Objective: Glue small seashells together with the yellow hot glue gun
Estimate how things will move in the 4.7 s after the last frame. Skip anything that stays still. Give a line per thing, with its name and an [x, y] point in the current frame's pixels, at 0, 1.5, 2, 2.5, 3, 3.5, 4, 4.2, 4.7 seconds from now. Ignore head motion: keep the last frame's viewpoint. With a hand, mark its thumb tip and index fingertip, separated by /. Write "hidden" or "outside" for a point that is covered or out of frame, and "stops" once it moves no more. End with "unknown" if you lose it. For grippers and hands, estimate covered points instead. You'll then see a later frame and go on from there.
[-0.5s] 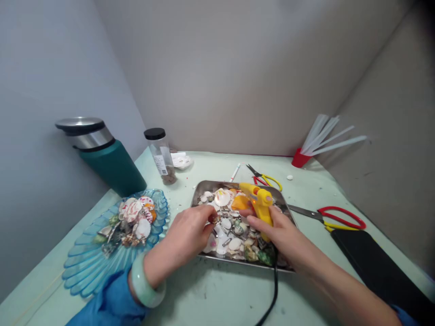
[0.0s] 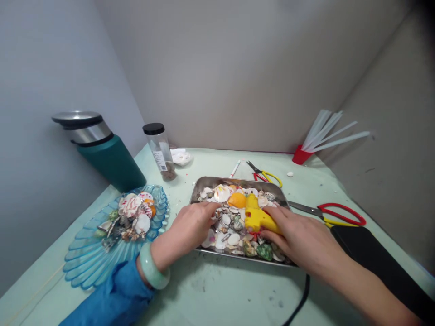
yellow hot glue gun: [257, 217] [265, 223] [265, 223] [265, 223] hidden hidden hidden hidden hidden
small silver metal hair clip: hidden hidden [208, 221] [207, 215] [212, 221] [217, 227] [217, 228] [218, 227] [220, 231]
left hand: [210, 219]/[221, 209] [208, 202]/[209, 202] [217, 210]/[219, 205] [217, 202]/[213, 200] [212, 202]/[209, 198] [226, 212]/[223, 207] [223, 210]/[225, 208] [226, 213]/[226, 209] [229, 215]/[226, 211]
right hand: [267, 228]/[264, 214] [211, 224]/[211, 216] [230, 220]/[229, 227] [235, 212]/[234, 218] [225, 222]/[223, 225] [230, 213]/[231, 213] [233, 214]/[229, 213] stops

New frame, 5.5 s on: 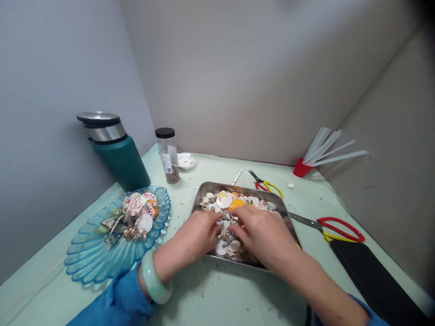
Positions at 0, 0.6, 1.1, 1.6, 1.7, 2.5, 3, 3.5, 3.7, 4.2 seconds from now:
yellow hot glue gun: hidden [269, 226] [287, 220] [286, 222] [285, 222] [272, 209] [275, 200] [275, 201] [287, 215] [267, 251]
small brown and white seashell cluster: [225, 225] [220, 233] hidden hidden hidden hidden hidden hidden hidden hidden
small silver metal hair clip: hidden hidden hidden hidden hidden [244, 235] [241, 216] [240, 219] [235, 218] [227, 214]
left hand: [221, 226]/[229, 229] [216, 218]/[222, 220] [217, 215]/[220, 220] [220, 214]/[221, 219] [220, 214]/[221, 219] [242, 238]/[246, 243] [247, 225]/[246, 224] [240, 223]/[242, 225] [233, 222]/[234, 223] [224, 217]/[226, 220]
right hand: [237, 224]/[237, 222] [282, 236]/[273, 217] [273, 232]/[277, 243] [271, 235]/[277, 243] [271, 234]/[275, 241] [252, 225]/[245, 214] [251, 213]/[249, 216] [253, 214]/[251, 208] [262, 225]/[259, 215] [267, 259]/[256, 239]

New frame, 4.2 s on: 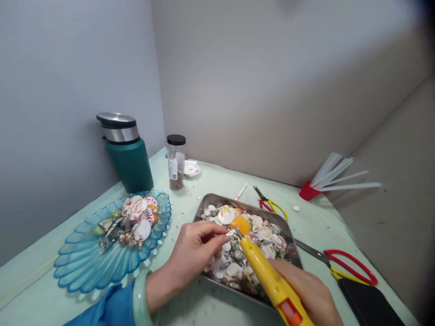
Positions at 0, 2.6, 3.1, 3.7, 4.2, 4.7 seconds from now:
yellow hot glue gun: [274, 285] hidden hidden [280, 266] [279, 269] [281, 270]

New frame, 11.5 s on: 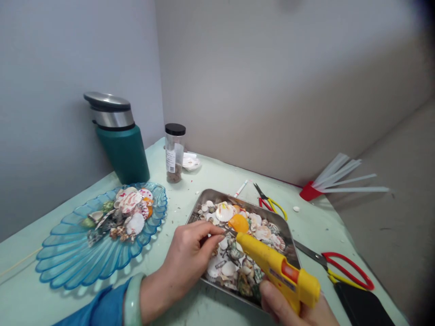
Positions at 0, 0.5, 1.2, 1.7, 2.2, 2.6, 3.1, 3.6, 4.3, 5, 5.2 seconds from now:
yellow hot glue gun: hidden hidden [270, 261] [251, 265] stops
small brown and white seashell cluster: hidden hidden hidden hidden hidden [230, 244] [249, 241] [239, 236] [233, 236] [234, 239] [235, 239]
small silver metal hair clip: [226, 231] [226, 231] [219, 215] [214, 214] [211, 215] [215, 215] [227, 233] [228, 235] [228, 238] [226, 235] [226, 234]
left hand: [219, 235]/[225, 238] [219, 235]/[225, 238] [217, 220]/[217, 221] [213, 217]/[213, 218] [211, 218]/[213, 219] [214, 219]/[215, 221] [224, 236]/[225, 239] [224, 237]/[225, 241] [226, 240]/[228, 246] [225, 236]/[225, 242] [225, 235]/[225, 241]

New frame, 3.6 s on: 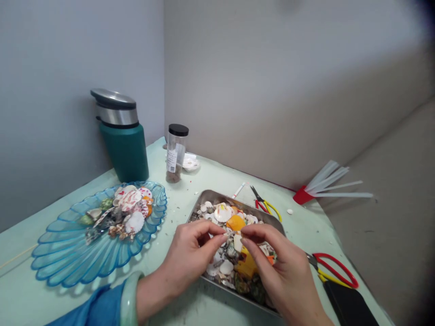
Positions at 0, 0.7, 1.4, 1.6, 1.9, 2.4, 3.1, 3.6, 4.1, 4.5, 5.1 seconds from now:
small brown and white seashell cluster: [240, 235] [233, 235] [235, 238] [236, 238] [234, 234] [230, 232] [233, 236] [235, 240] [223, 239] [219, 242] [229, 230]
small silver metal hair clip: [228, 234] [228, 237] [227, 234] [227, 233] [227, 234] [226, 235] [217, 218] [220, 221] [222, 226] [220, 226] [226, 235]
left hand: [225, 236]/[225, 240] [227, 239]/[228, 244] [226, 235]/[225, 241] [226, 234]/[226, 240] [227, 235]/[226, 239] [227, 237]/[226, 241] [217, 220]/[217, 223] [222, 223]/[220, 225] [224, 224]/[223, 226] [225, 225]/[222, 228] [230, 235]/[229, 238]
right hand: [247, 240]/[243, 236] [242, 240]/[238, 240] [243, 241]/[240, 228] [246, 239]/[240, 228] [243, 239]/[235, 232] [239, 240]/[234, 239] [217, 252]/[215, 256] [237, 243]/[240, 245] [229, 243]/[228, 248] [230, 249]/[219, 245] [243, 240]/[233, 229]

